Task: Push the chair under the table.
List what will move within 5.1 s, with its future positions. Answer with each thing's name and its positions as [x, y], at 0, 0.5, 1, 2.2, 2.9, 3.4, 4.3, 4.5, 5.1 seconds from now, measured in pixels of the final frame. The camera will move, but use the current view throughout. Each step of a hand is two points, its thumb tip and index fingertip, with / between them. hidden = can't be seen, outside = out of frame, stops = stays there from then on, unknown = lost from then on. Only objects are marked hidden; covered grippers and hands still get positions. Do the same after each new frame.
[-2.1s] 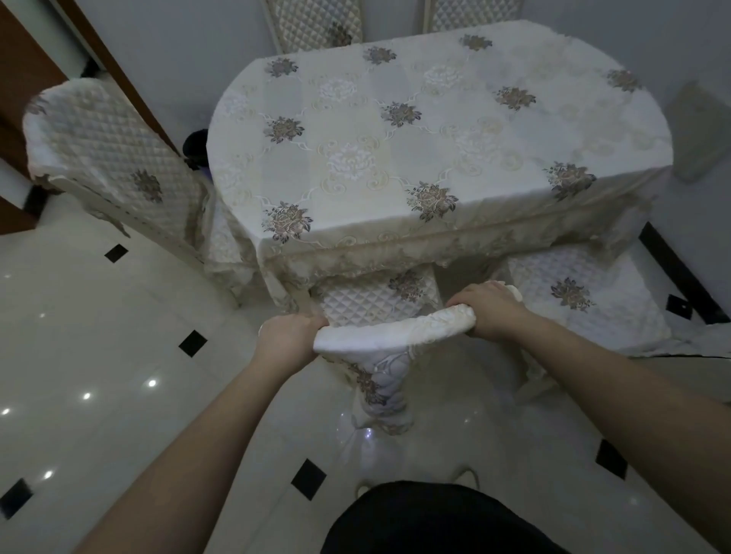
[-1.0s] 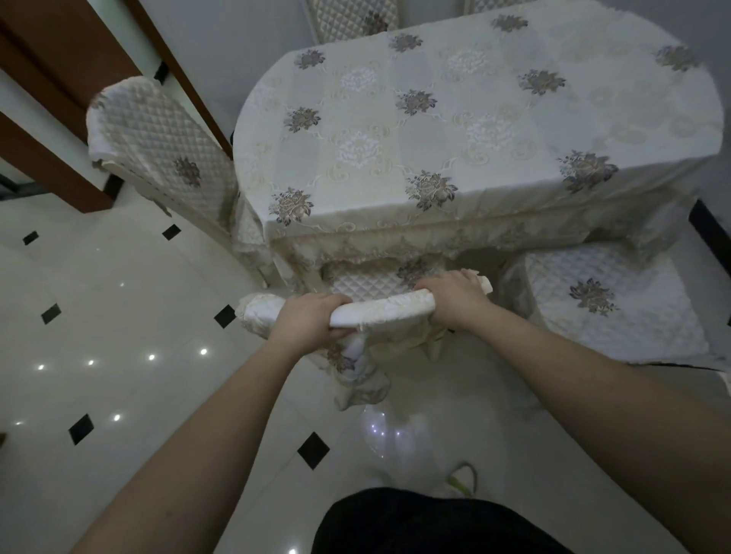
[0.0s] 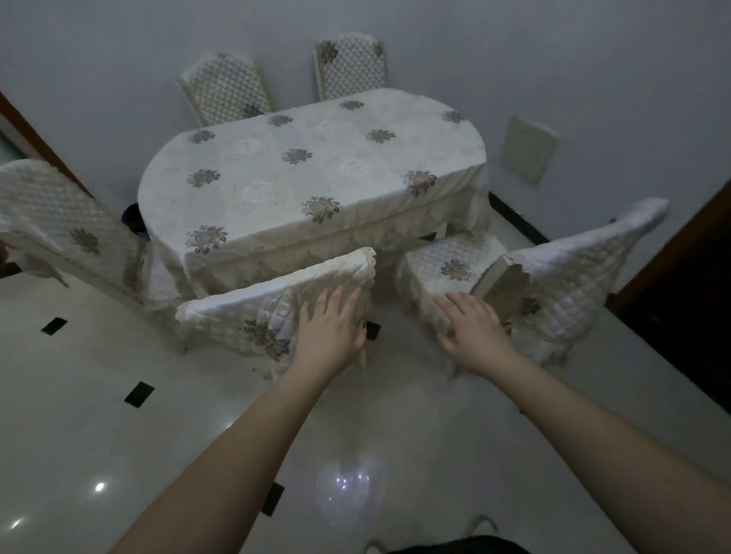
chair with quilted cream floral cover: [535, 295] [535, 295] [535, 295] [508, 309] [511, 303] [505, 308] [468, 293] [463, 288] [457, 274]
left hand: [364, 325]/[356, 285] [561, 315]/[548, 271] [627, 289]/[612, 247] [551, 272]/[542, 245] [553, 258]/[542, 256] [542, 268]/[533, 261] [472, 258]/[467, 253] [461, 255]/[457, 249] [452, 241]/[448, 236]
right hand: [437, 331]/[436, 292] [631, 343]/[632, 297] [713, 299]/[727, 256] [631, 239]/[606, 219] [635, 228]/[623, 228] [619, 231]/[601, 231] [554, 226]/[544, 222] [545, 221]/[533, 219] [530, 208]/[517, 206]

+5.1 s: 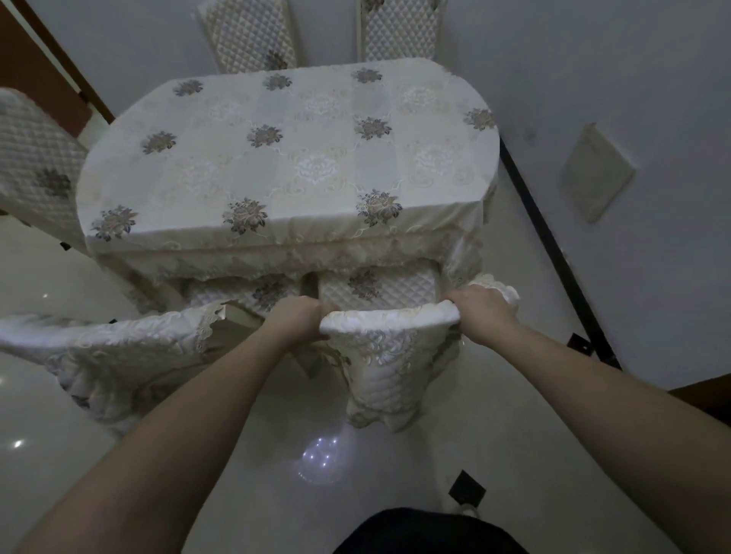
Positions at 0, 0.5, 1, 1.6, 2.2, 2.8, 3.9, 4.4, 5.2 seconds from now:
chair with quilted cream floral cover: [386, 339] [386, 324] [387, 324] [389, 328] [389, 337] [390, 343] stops
left hand: [330, 329]/[335, 318] [328, 311]/[333, 299] [325, 318]/[315, 287] [319, 310]/[320, 297] [315, 317]/[323, 303] [358, 365]/[334, 309] [681, 441]/[647, 364] [690, 333]/[646, 276] [706, 145]/[685, 114]
right hand: [458, 314]/[447, 303] [449, 301]/[438, 286] [448, 296]/[432, 281] [458, 292]/[445, 277] [461, 305]/[448, 289] [437, 356]/[450, 311] outside outside outside

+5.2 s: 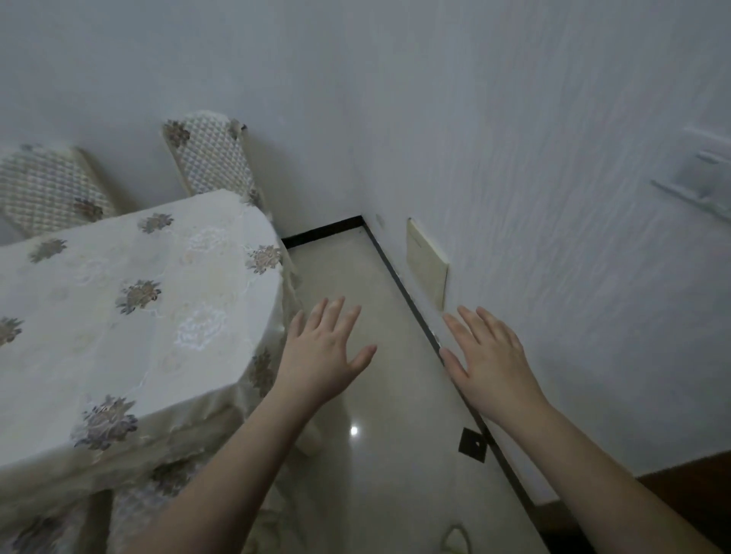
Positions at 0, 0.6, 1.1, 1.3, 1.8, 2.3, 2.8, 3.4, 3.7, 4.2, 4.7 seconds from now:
left hand: [374, 342]/[356, 298] [328, 223]/[312, 204] [284, 151]/[272, 139] [287, 136]/[273, 125] [269, 108]/[255, 100] [233, 100]/[221, 92] [218, 105]/[206, 102] [208, 119]/[196, 111] [207, 127]/[194, 112] [199, 133]/[189, 118] [193, 131]/[183, 123]
right hand: [445, 348]/[449, 317] [376, 213]/[380, 201] [324, 149]/[328, 141] [322, 134]/[325, 126] [302, 97]/[302, 93] [253, 84]/[255, 82] [231, 86]/[231, 85] [221, 112]/[219, 102] [222, 124]/[220, 112] [217, 124]/[217, 112] [218, 127]/[214, 122]

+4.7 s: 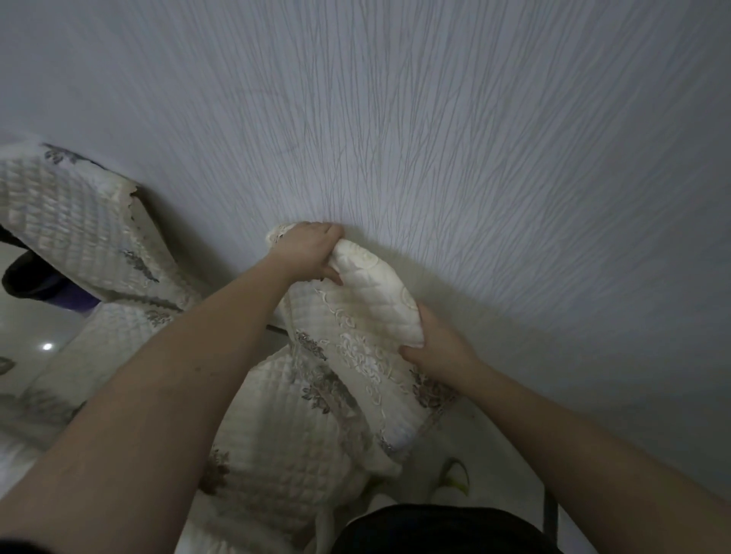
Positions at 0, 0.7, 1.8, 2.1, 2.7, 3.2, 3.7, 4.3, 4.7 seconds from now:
chair with quilted cream floral cover: [354, 348] [264, 363] [232, 362] [241, 354] [240, 360] [245, 358] [243, 355] [229, 349] [240, 342]
left hand: [344, 285]/[336, 243] [225, 305]/[200, 266] [189, 312]/[151, 274] [226, 330]/[193, 322] [309, 330]/[258, 354] [309, 332]/[275, 343] [307, 324]/[270, 338] [310, 331]/[251, 343] [279, 531]/[219, 544]
right hand: [399, 350]/[402, 302] [293, 346]/[285, 295] [247, 334]/[249, 305] [191, 278]/[190, 260] [190, 307]/[171, 261] [194, 301]/[174, 277] [191, 295]/[170, 271] [206, 306]/[183, 260] [224, 403]/[197, 382]

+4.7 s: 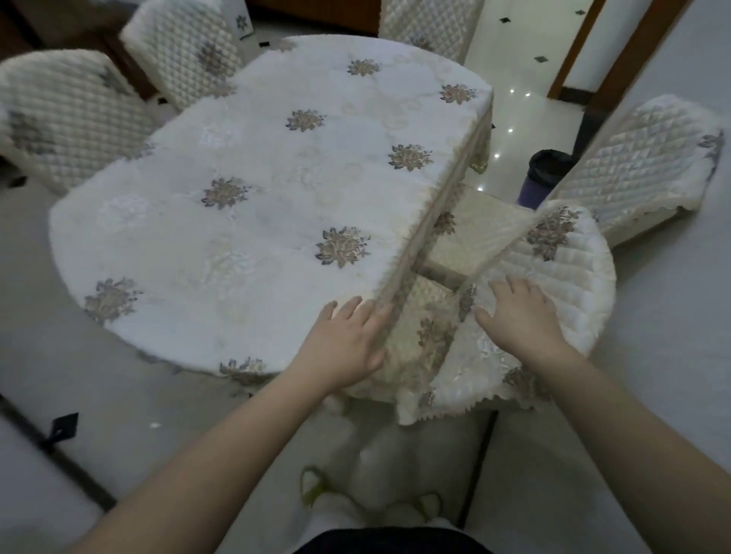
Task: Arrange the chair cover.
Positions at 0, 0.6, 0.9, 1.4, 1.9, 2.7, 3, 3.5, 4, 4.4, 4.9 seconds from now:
left hand: [385, 346]/[384, 305] [34, 394]/[40, 348] outside outside outside outside outside outside outside outside outside
right hand: [478, 303]/[494, 282] [159, 330]/[174, 288] [11, 347]/[27, 310] outside outside outside outside outside outside outside outside

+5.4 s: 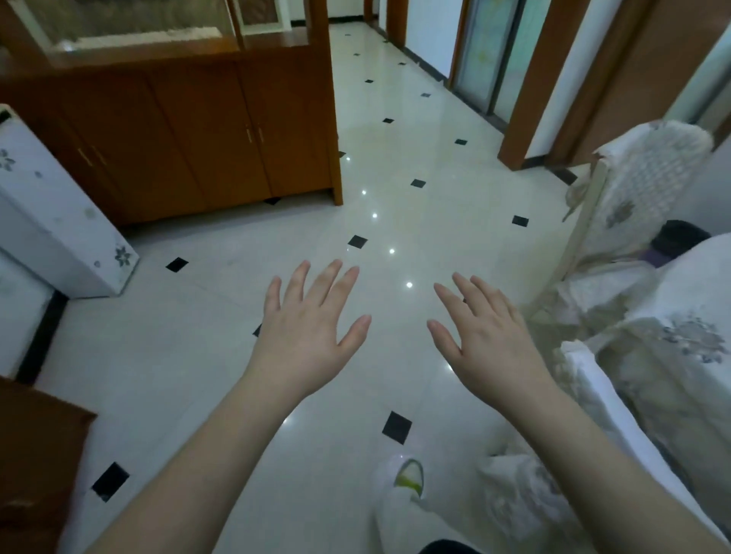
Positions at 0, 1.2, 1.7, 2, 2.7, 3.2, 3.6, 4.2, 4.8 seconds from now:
left hand: [364, 313]/[352, 262] [441, 86]/[445, 80] [515, 69]/[519, 66] [540, 51]/[544, 49] [622, 41]/[633, 40] [726, 49]/outside outside outside outside
right hand: [435, 321]/[442, 289] [462, 97]/[473, 100] [539, 63]/[549, 65] [569, 57]/[580, 59] [632, 52]/[647, 56] outside outside outside outside

